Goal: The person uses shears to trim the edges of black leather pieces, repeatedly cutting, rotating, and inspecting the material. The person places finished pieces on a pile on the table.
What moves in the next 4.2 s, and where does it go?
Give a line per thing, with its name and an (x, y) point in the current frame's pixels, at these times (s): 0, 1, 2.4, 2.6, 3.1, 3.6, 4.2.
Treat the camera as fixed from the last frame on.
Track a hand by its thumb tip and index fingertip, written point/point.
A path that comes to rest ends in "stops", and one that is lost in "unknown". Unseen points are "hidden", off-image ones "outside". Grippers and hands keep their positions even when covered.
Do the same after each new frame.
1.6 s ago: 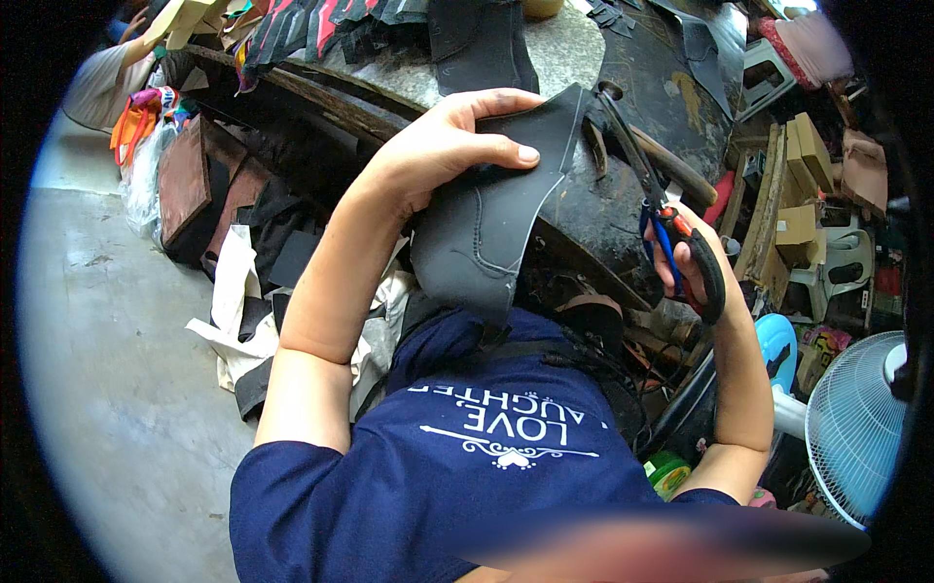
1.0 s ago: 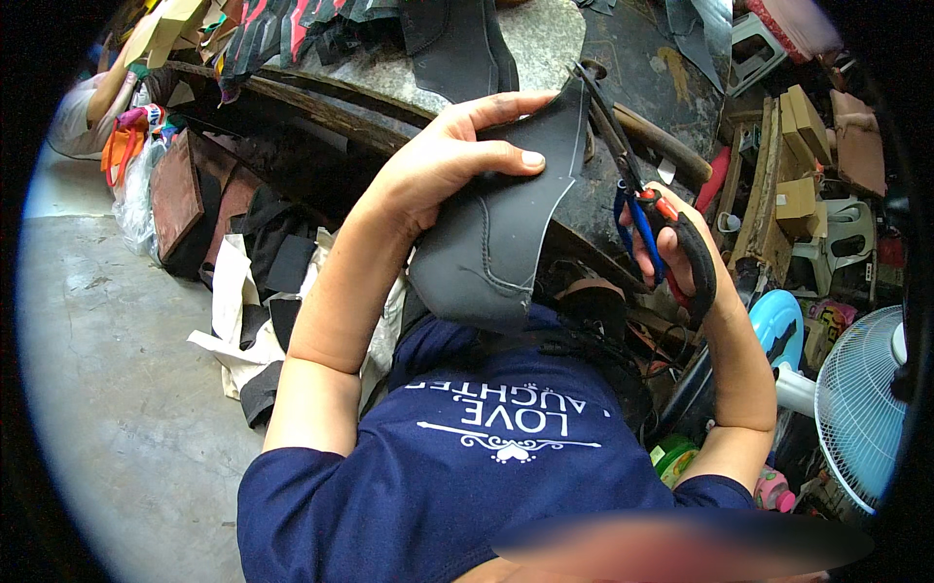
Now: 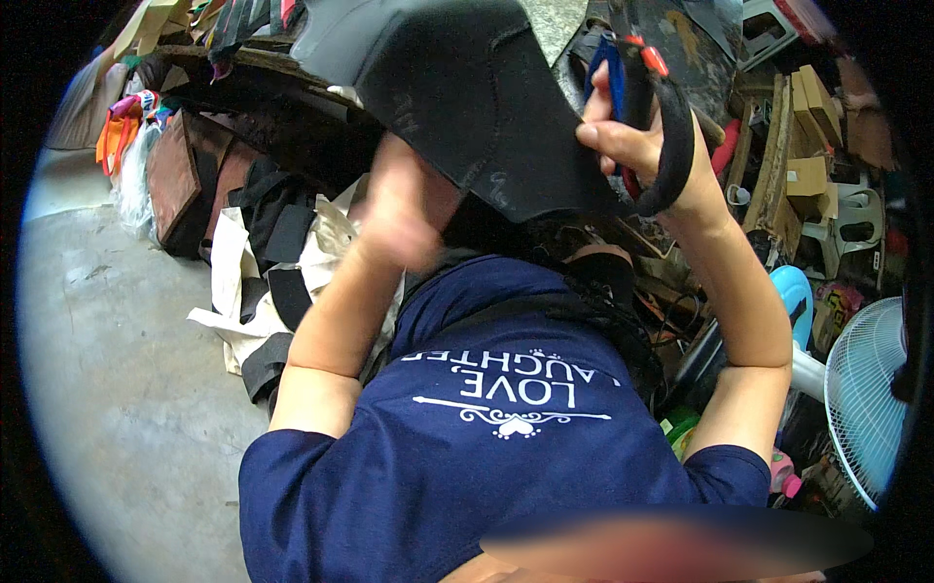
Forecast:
black leather shoe upper: (467, 102) (352, 101) (355, 101) (351, 101) (351, 98) (225, 124) (363, 118)
shears with blue and black handles: (630, 58) (536, 191) (527, 193) (531, 191) (525, 192) (524, 140) (555, 56)
left hand: (409, 238)/(465, 68) (337, 124)/(346, 88) (338, 125)/(353, 90) (333, 125)/(348, 90) (333, 121)/(348, 89) (297, 171)/(256, 130) (410, 163)/(375, 118)
right hand: (582, 135)/(584, 84) (568, 256)/(566, 211) (564, 247)/(561, 208) (558, 259)/(559, 211) (561, 241)/(560, 215) (544, 186)/(548, 181) (537, 144)/(549, 81)

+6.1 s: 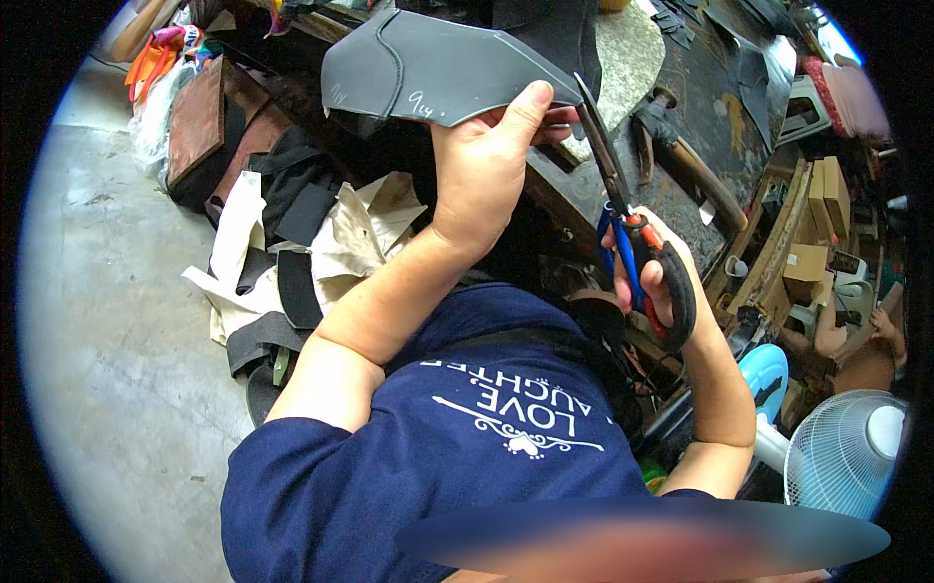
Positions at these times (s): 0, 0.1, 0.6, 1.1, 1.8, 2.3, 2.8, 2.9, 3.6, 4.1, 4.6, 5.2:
black leather shoe upper: (438, 70) (438, 73) (438, 78) (447, 81) (611, 147) (410, 250) (508, 64) (501, 93) (599, 178) (594, 190) (598, 182) (595, 189)
shears with blue and black handles: (623, 208) (622, 207) (617, 211) (623, 214) (719, 112) stops
left hand: (544, 86)/(556, 87) (542, 87)/(557, 89) (545, 93)/(558, 83) (549, 99)/(564, 91) (520, 266)/(540, 241) (364, 223)/(389, 181) (427, 199)/(381, 102) (436, 209)/(412, 114) (559, 182)/(572, 105) (588, 142)/(597, 115) (587, 134)/(590, 112) (582, 110)/(585, 53)
right hand: (650, 269)/(608, 240) (660, 273)/(607, 238) (603, 273)/(603, 235) (625, 261)/(610, 239) (757, 112)/(763, 109) (524, 321)/(526, 287) (609, 45)/(556, 16) (626, 61)/(579, 51) (634, 154)/(624, 129) (624, 162)/(618, 136) (628, 155)/(620, 132) (632, 164)/(624, 147)

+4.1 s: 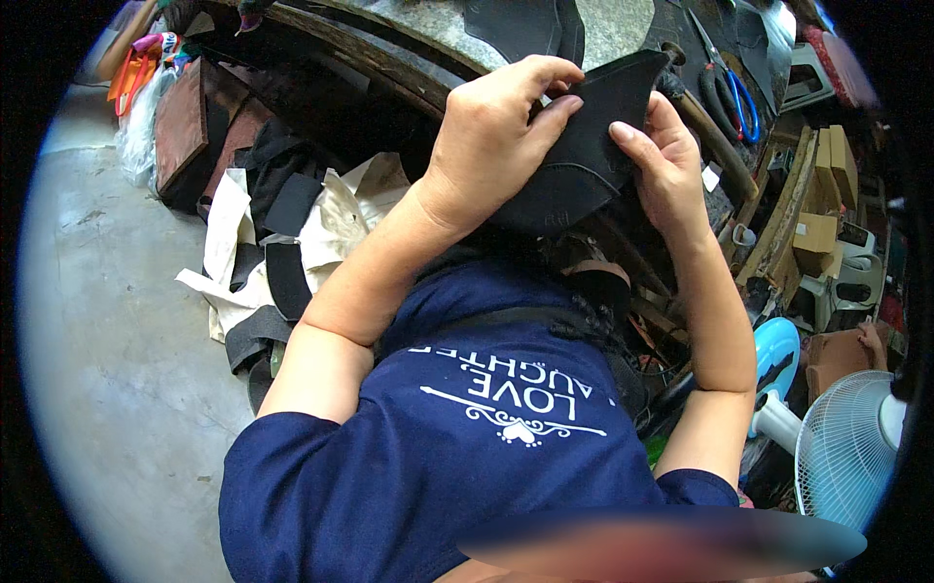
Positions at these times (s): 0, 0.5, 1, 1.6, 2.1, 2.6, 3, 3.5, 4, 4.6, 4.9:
black leather shoe upper: (584, 157) (587, 148) (585, 156) (592, 146) (584, 157) (576, 171) (583, 163) (582, 166) (580, 174) (576, 182) (573, 182)
left hand: (572, 105)/(579, 75) (571, 97)/(573, 73) (567, 73)/(565, 13) (581, 85)/(588, 61) (574, 96)/(570, 81) (579, 123)/(581, 107) (584, 113)/(580, 98) (585, 112)/(586, 92) (599, 111)/(594, 98) (614, 103)/(608, 92) (616, 97)/(613, 90)
right hand: (615, 126)/(607, 97) (619, 117)/(609, 93) (625, 127)/(615, 109) (634, 109)/(619, 84) (618, 123)/(611, 104) (612, 123)/(598, 120) (614, 123)/(600, 125) (609, 129)/(598, 119) (606, 131)/(596, 124) (603, 134)/(599, 137) (601, 134)/(610, 151)

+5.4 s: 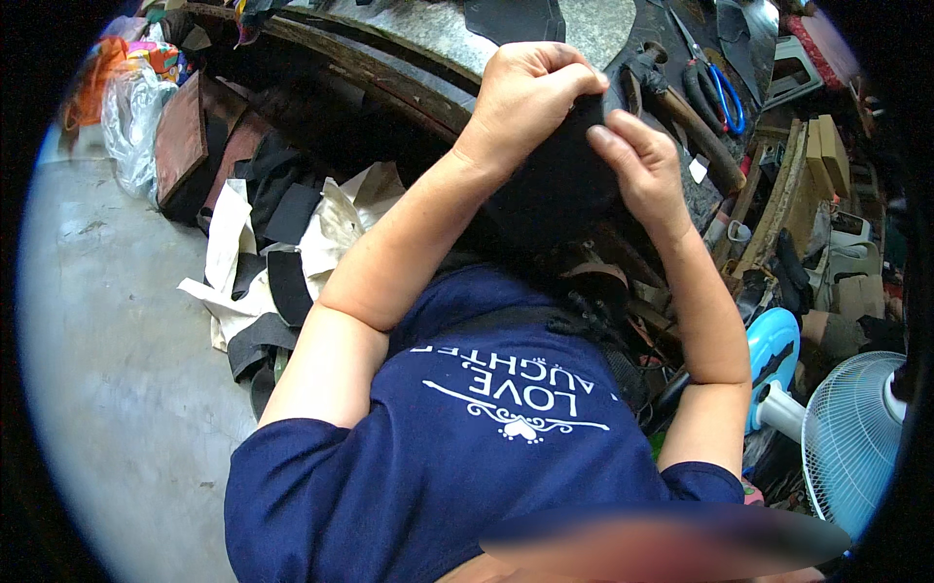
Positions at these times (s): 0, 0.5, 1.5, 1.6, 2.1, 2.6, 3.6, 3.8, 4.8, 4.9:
black leather shoe upper: (558, 175) (634, 156) (699, 158) (695, 152) (695, 152) (693, 153) stops
left hand: (592, 69)/(602, 82) (545, 186)/(552, 151) (605, 119)/(609, 120) (588, 102)/(598, 103) (571, 130)/(570, 100) (559, 127)/(564, 100) (560, 128)/(564, 106) (562, 134)/(564, 113) (553, 143)/(547, 134) (555, 142)/(549, 136)
right hand: (589, 139)/(596, 146) (753, 137)/(761, 108) (670, 167)/(669, 139) (647, 165)/(631, 147) (668, 150)/(627, 147) (664, 154)/(626, 147) (660, 156)/(630, 146) (661, 160)/(631, 146) (650, 161)/(626, 150) (649, 162)/(626, 149)

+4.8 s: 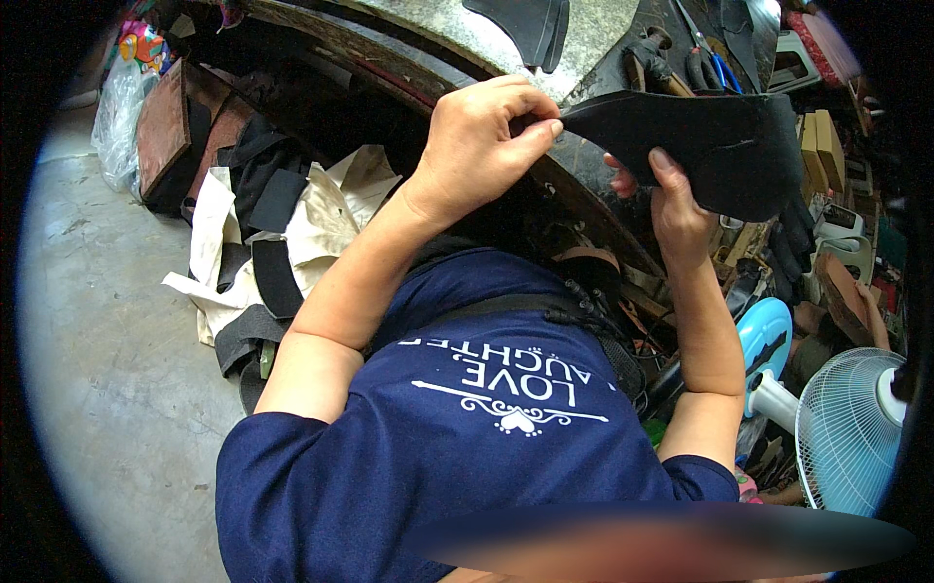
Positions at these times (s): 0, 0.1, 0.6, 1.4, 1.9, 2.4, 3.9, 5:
black leather shoe upper: (695, 146) (695, 147) (694, 146) (696, 145) (696, 143) (702, 143) (704, 140) (717, 148)
left hand: (552, 126)/(547, 117) (555, 125)/(549, 118) (552, 129)/(552, 116) (571, 123)/(572, 106) (585, 120)/(582, 110) (599, 113)/(598, 99) (625, 101)/(633, 96) (636, 112)/(644, 106)
right hand: (653, 148)/(629, 135) (652, 149)/(629, 135) (652, 149)/(628, 135) (652, 146)/(625, 134) (651, 145)/(629, 129) (651, 147)/(632, 125) (659, 145)/(642, 117) (677, 151)/(663, 127)

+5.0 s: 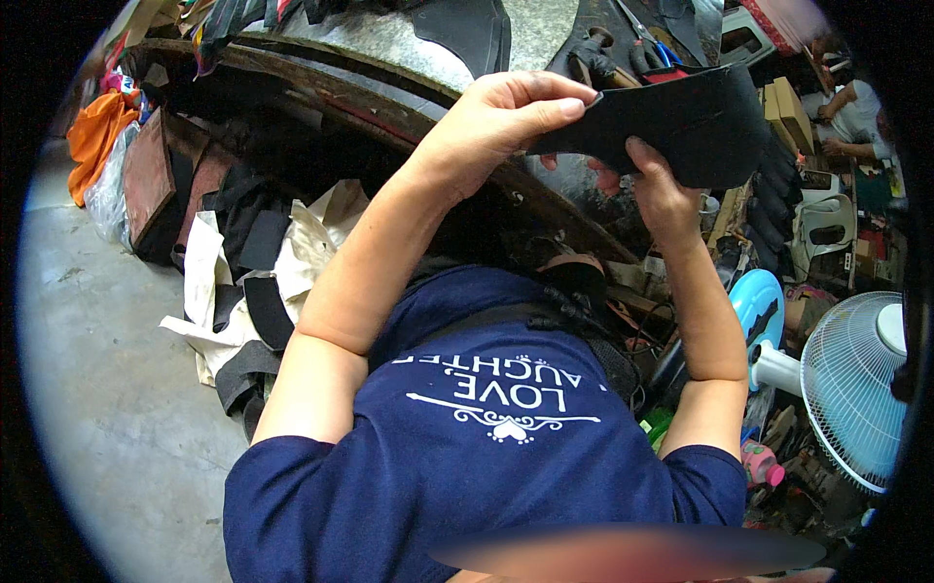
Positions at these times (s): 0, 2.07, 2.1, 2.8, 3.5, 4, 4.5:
black leather shoe upper: (664, 127) (662, 146) (664, 144) (660, 151) (608, 127) (384, 123) (454, 163)
wooden-handled hammer: (616, 74) (616, 74) (616, 74) (616, 74) (616, 74) (616, 74) (641, 69)
left hand: (580, 108)/(589, 101) (590, 125)/(587, 118) (591, 126)/(587, 117) (574, 136)/(573, 123) (587, 213)/(588, 154) (332, 49)/(326, 10) (452, 93)/(478, 70)
right hand: (628, 138)/(612, 119) (615, 157)/(597, 141) (617, 156)/(599, 139) (728, 175)/(702, 123) (652, 211)/(598, 154) (632, 104)/(604, 108) (634, 77)/(645, 60)

